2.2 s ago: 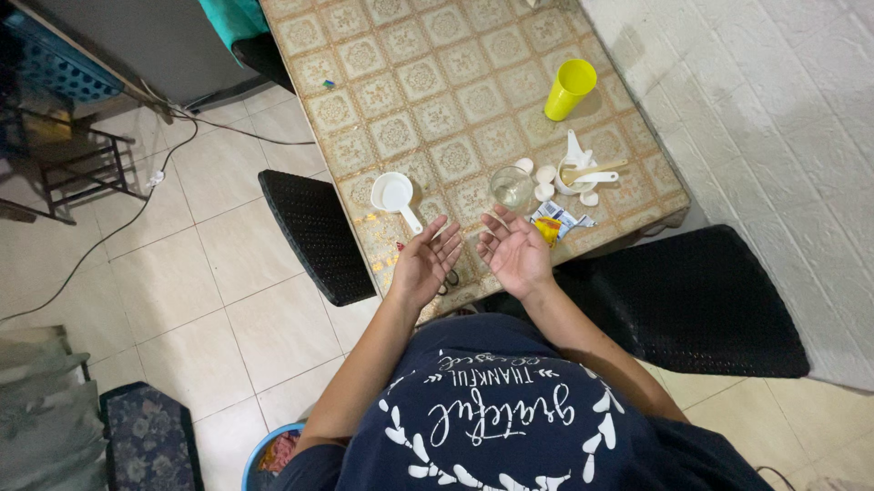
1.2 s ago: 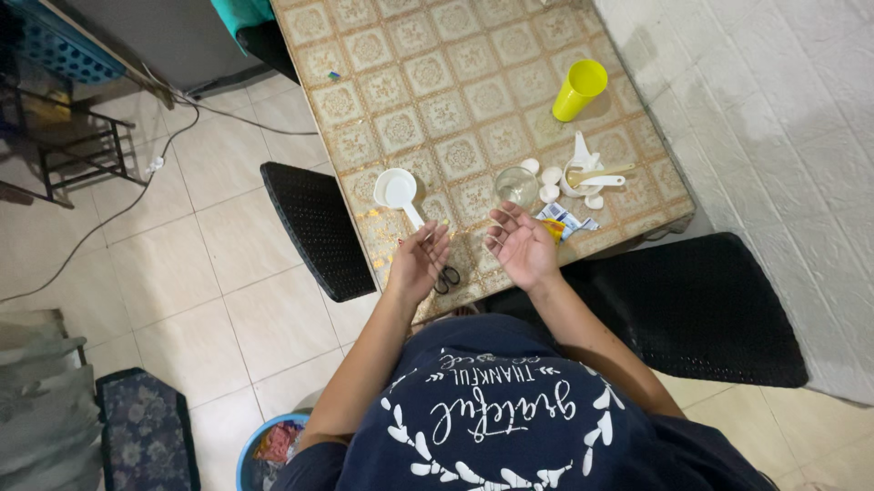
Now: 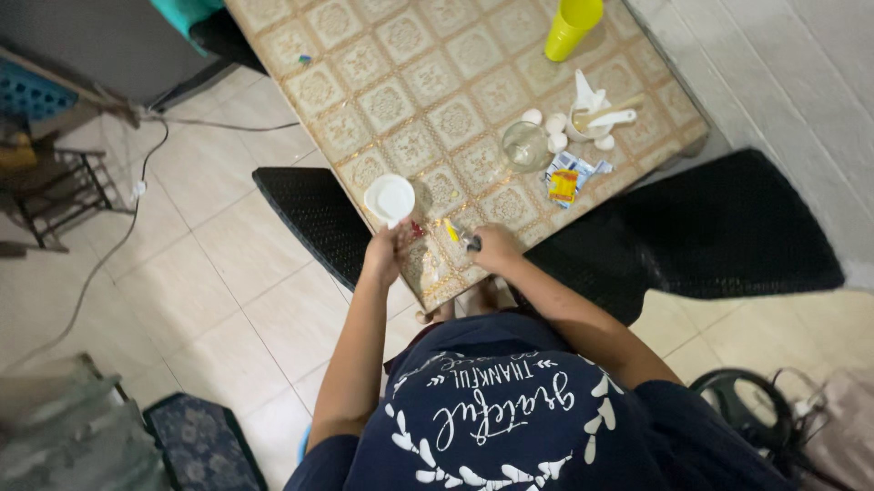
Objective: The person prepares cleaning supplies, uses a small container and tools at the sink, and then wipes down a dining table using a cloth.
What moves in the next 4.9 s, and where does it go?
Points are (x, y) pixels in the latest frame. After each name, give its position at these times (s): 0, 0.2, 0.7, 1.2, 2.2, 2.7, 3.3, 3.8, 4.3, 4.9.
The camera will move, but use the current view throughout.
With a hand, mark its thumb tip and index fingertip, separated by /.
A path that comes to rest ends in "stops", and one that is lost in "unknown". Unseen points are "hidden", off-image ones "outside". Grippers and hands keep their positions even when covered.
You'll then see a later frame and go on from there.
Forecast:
white measuring cup with long handle: (389, 198) (429, 209) (470, 171) (456, 166) (434, 139) (479, 101) (430, 145) (174, 324) outside outside
black-handled scissors: (468, 240) (484, 243) (485, 205) (482, 199) (458, 181) (499, 167) (471, 204) (253, 368) outside outside
clear glass mug: (526, 146) (526, 146) (526, 146) (526, 146) (526, 146) (530, 137) (484, 166) (236, 324) outside outside
yellow plastic tumbler: (574, 25) (574, 25) (574, 25) (574, 25) (576, 18) (566, 43) (527, 112) (257, 270) outside outside
left hand: (394, 223)/(405, 219) (423, 226)/(437, 238) (471, 188)/(465, 209) (484, 211)/(467, 203) (458, 180)/(447, 176) (510, 152)/(489, 144) (463, 179)/(459, 172) (253, 334)/(249, 330) outside outside
right hand: (470, 255)/(477, 243) (484, 250)/(484, 229) (534, 181)/(539, 164) (531, 186)/(538, 178) (560, 60)/(566, 27) (563, 82)/(558, 73) (535, 145)/(528, 137) (298, 290)/(287, 286) outside outside

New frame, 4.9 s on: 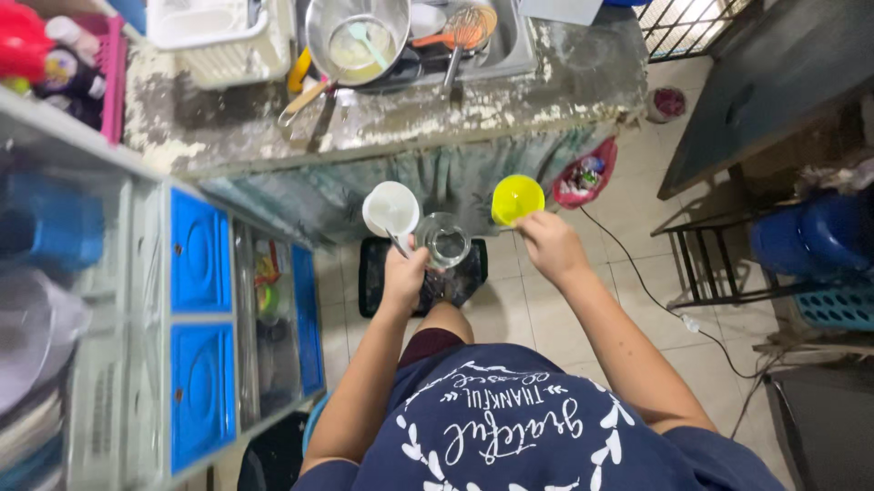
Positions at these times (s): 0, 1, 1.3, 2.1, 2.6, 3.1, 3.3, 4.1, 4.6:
white measuring cup with long handle: (391, 210) (438, 16) (436, 29) (478, 14) outside outside outside hidden hidden
black-handled scissors: (427, 284) (459, 72) (459, 80) (459, 57) (459, 41) hidden hidden hidden hidden
clear glass mug: (441, 240) (467, 18) (466, 24) hidden hidden hidden hidden hidden hidden
yellow plastic tumbler: (516, 200) (504, 11) (502, 44) (499, 37) (499, 37) (499, 37) (499, 37) hidden hidden
left hand: (428, 251)/(420, 248) (460, 52)/(455, 48) (458, 64)/(450, 60) (478, 44)/(466, 35) (509, 67)/(504, 38) (554, 214)/(562, 207) (584, 304)/(592, 303) outside outside
right hand: (524, 233)/(519, 227) (504, 37)/(503, 35) (503, 66)/(501, 67) (491, 56)/(490, 49) (537, 70)/(537, 62) (601, 239)/(606, 233) (621, 365)/(625, 362) outside outside

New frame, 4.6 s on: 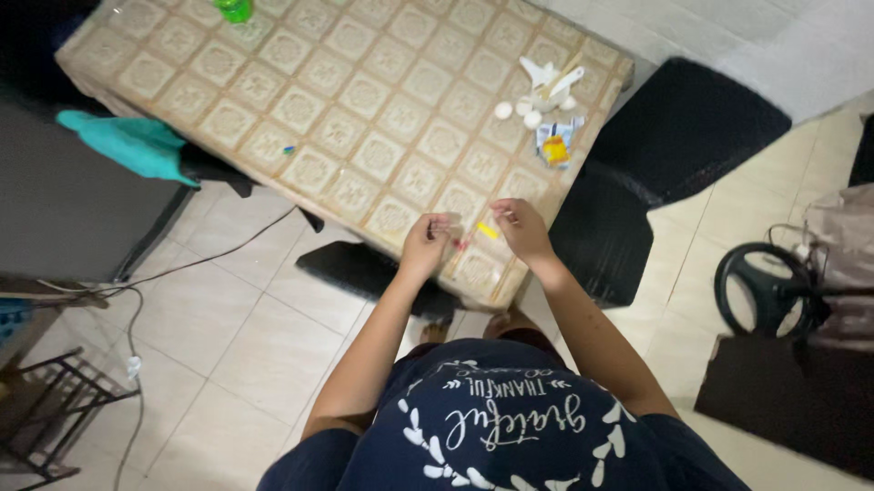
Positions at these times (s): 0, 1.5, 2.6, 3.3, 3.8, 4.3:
white measuring cup with yellow residue: (549, 93) (480, 189) hidden (491, 172) stops
white measuring spoon: (568, 80) (469, 168) (478, 157) stops
small wooden-handled utensil: (561, 75) (469, 173) hidden hidden hidden (469, 172)
blue-white and yellow empty packets: (554, 142) (554, 142) (552, 154) (539, 152) (517, 136) (526, 139)
white eggshell pieces: (523, 112) (523, 112) hidden (508, 131) (501, 153) (494, 178)
white eggshell half: (568, 102) (568, 96) (557, 149) (545, 142) (530, 128) (534, 127)
left hand: (446, 234)/(445, 222) (474, 188)/(460, 185) (534, 124)/(531, 88) (505, 134)/(503, 120) (489, 178)/(480, 156) (465, 221)/(449, 210)
right hand: (498, 216)/(496, 209) (556, 130)/(553, 107) (546, 158)/(544, 135) (541, 152)/(543, 140) (518, 136)/(517, 121) (528, 137)/(529, 123)

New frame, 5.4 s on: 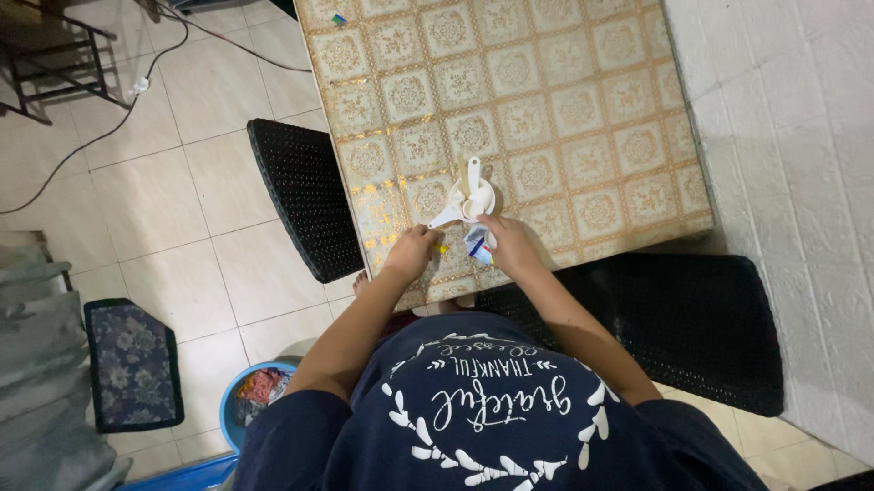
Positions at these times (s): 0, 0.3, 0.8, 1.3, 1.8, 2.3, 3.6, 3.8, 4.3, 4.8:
white measuring cup with yellow residue: (474, 199) (473, 196) (437, 164) (392, 89) (385, 71) (381, 77) (314, 100) (226, 159) outside outside
white measuring spoon: (474, 175) (473, 171) (429, 140) (391, 63) (383, 45) (378, 50) (303, 71) (205, 132) outside outside
small wooden-handled utensil: (460, 184) (458, 180) (417, 151) (380, 71) (372, 49) (365, 54) (286, 76) (188, 149) outside outside
blue-white and yellow empty packets: (478, 241) (469, 234) (425, 199) (378, 122) (369, 101) (362, 112) (310, 141) (235, 206) outside outside
white eggshell pieces: (477, 202) (476, 198) (441, 165) (397, 96) (391, 79) (387, 83) (322, 100) (237, 155) outside outside
red wrapper scrap: hidden hidden hidden hidden hidden hidden hidden (218, 239) (65, 408) outside
yellow wrapper strip: (441, 248) (437, 244) (407, 175) (376, 104) (344, 31) (322, 27) (249, 140) (182, 231) (13, 430) outside
blue-green wrapper scrap: (339, 19) (339, 19) (339, 19) (339, 19) (336, 18) (334, 17) (279, 137) (217, 219) hidden hidden
left hand: (431, 252)/(439, 237) (426, 255)/(433, 236) (370, 171)/(377, 172) (343, 32)/(338, 17) (351, 40)/(352, 32) (335, 29)/(330, 30) (277, 135)/(278, 137) (215, 214)/(219, 219) (50, 395)/(46, 392) outside
right hand: (491, 245)/(480, 220) (483, 231)/(475, 213) (442, 196)/(441, 177) (396, 131)/(396, 109) (391, 110)/(388, 89) (387, 120)/(384, 99) (342, 143)/(325, 120) (271, 194)/(246, 178) (10, 349)/outside outside

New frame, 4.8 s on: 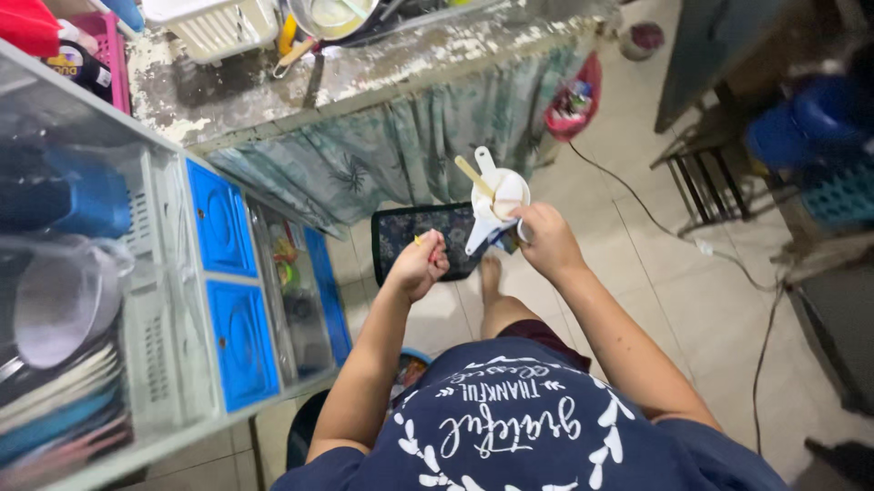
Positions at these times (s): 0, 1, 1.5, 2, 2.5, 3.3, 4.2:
white measuring cup with yellow residue: (500, 196) (454, 23) stops
small wooden-handled utensil: (474, 176) (439, 7) (430, 7) (430, 7) (430, 7) (430, 7) outside
blue-white and yellow empty packets: (505, 239) (476, 46) (579, 99) (580, 104) hidden hidden hidden
white eggshell pieces: (504, 195) (457, 27) (448, 32) (448, 32) (448, 32) (448, 32) (461, 19)
left hand: (433, 231)/(437, 241) (449, 33)/(450, 56) (564, 111)/(556, 125) (557, 128)/(564, 123) (557, 143)/(548, 137) (534, 116)/(533, 114) outside
right hand: (522, 236)/(513, 218) (489, 52)/(485, 19) (591, 107)/(598, 91) (589, 111)/(594, 95) (580, 110)/(582, 108) (552, 77)/(552, 76) (464, 28)/(456, 7)

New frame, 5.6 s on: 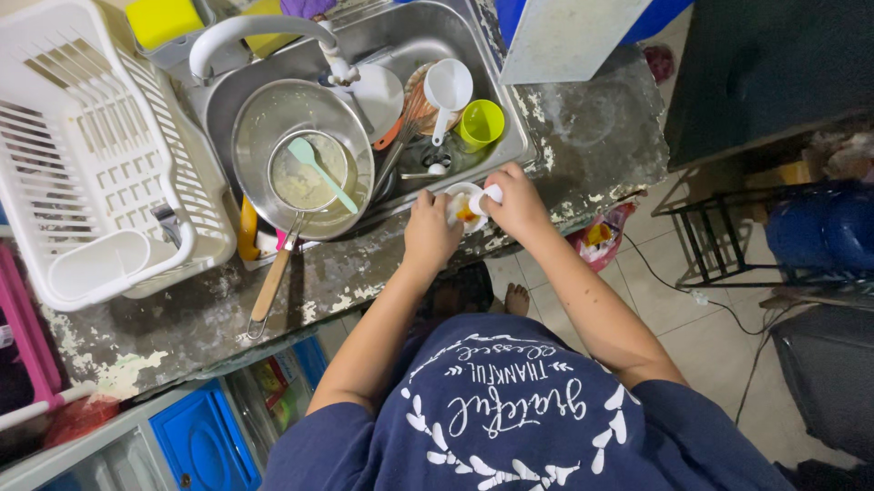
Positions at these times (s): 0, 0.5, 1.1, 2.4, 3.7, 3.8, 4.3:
white eggshell pieces: (489, 195) (485, 206) (612, 252) hidden hidden hidden hidden
left hand: (458, 226)/(450, 202) (451, 199)/(447, 194) (581, 259)/(580, 250) (467, 249)/(457, 236) (374, 180)/(367, 155) (370, 182)/(362, 158) (333, 147)/(314, 136)
right hand: (485, 201)/(489, 189) (491, 204)/(490, 189) (624, 252)/(625, 243) (475, 205)/(475, 180) (356, 75)/(365, 84) (351, 76)/(365, 82) (368, 25)/outside

